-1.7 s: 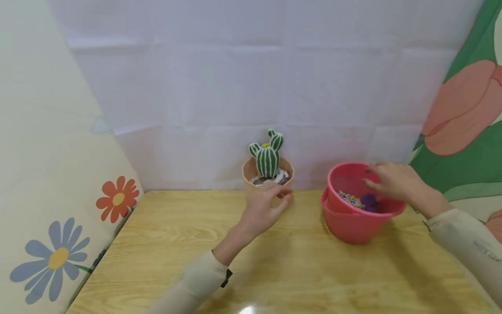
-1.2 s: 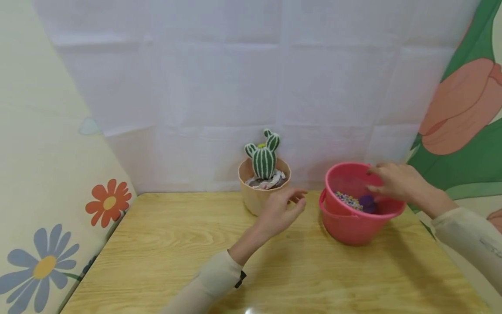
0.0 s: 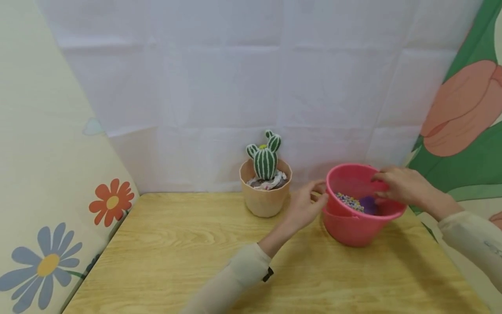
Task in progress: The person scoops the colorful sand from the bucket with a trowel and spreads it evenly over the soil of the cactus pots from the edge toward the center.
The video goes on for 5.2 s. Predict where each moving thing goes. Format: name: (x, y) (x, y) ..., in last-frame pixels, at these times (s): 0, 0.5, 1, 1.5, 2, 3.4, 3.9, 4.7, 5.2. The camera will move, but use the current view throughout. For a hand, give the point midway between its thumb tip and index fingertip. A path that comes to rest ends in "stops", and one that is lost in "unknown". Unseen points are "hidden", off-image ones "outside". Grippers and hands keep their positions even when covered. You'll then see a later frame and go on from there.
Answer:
purple trowel with pink handle: (374, 202) (374, 202) (374, 202) (372, 196) (373, 195) (374, 192) stops

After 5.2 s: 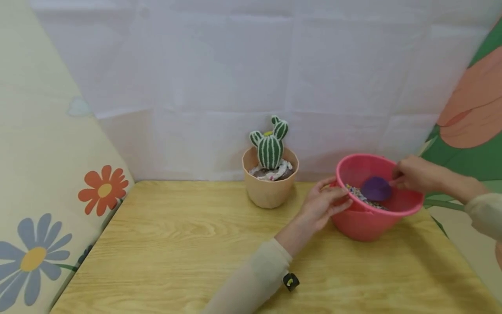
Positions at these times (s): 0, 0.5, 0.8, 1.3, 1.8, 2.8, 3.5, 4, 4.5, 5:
purple trowel with pink handle: (388, 185) (381, 185) (382, 186) (377, 190) (379, 193) (383, 186) (386, 186) (380, 189) (379, 191) (382, 195)

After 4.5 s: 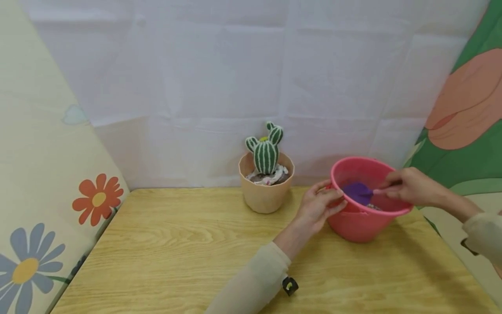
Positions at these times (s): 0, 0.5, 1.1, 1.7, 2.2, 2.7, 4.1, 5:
purple trowel with pink handle: (373, 192) (376, 196) (383, 198) (384, 193) (393, 182) (392, 184) (388, 183) (387, 177)
left hand: (321, 185) (320, 185) (320, 185) (320, 185) (320, 184) (320, 184) (210, 161) (221, 164)
right hand: (363, 192) (366, 193) (375, 195) (379, 190) (392, 184) (390, 183) (389, 183) (387, 178)

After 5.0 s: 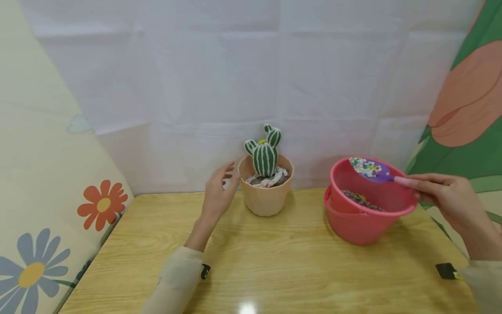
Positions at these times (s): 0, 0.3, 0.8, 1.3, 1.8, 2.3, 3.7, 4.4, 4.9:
purple trowel with pink handle: (387, 176) (390, 179) (389, 181) (387, 180) (389, 179) (389, 178) (356, 180) (328, 175) (314, 171)
right hand: (387, 177) (390, 179) (387, 181) (385, 181) (385, 180) (387, 178) (357, 181) (327, 176) (311, 173)

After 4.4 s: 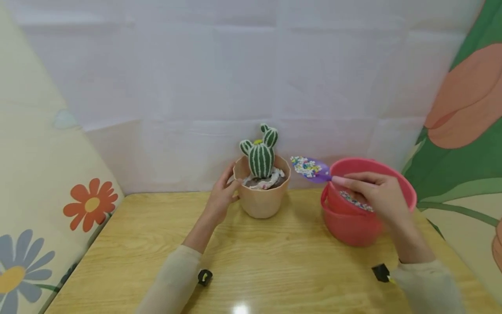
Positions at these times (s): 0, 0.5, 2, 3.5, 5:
purple trowel with pink handle: (325, 176) (312, 172) (301, 165) (306, 158) (365, 167)
left hand: (222, 170) (223, 170) (223, 170) (223, 170) (253, 175)
right hand: (325, 177) (308, 174) (288, 167) (298, 166) (361, 176)

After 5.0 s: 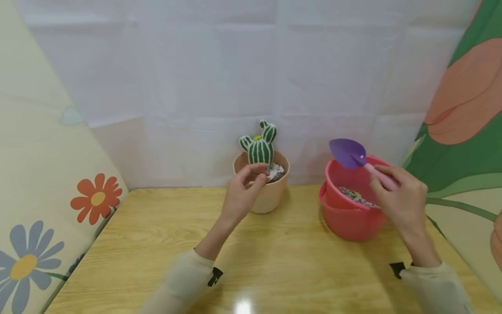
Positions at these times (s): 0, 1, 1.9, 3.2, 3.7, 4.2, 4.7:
purple trowel with pink handle: (362, 161) (377, 183) (374, 181) (373, 186) (373, 188) (365, 187) (367, 192)
left hand: (251, 170) (304, 180) (314, 177) stops
right hand: (357, 171) (366, 183) (360, 180) (359, 184) (359, 186) (355, 184) (359, 189)

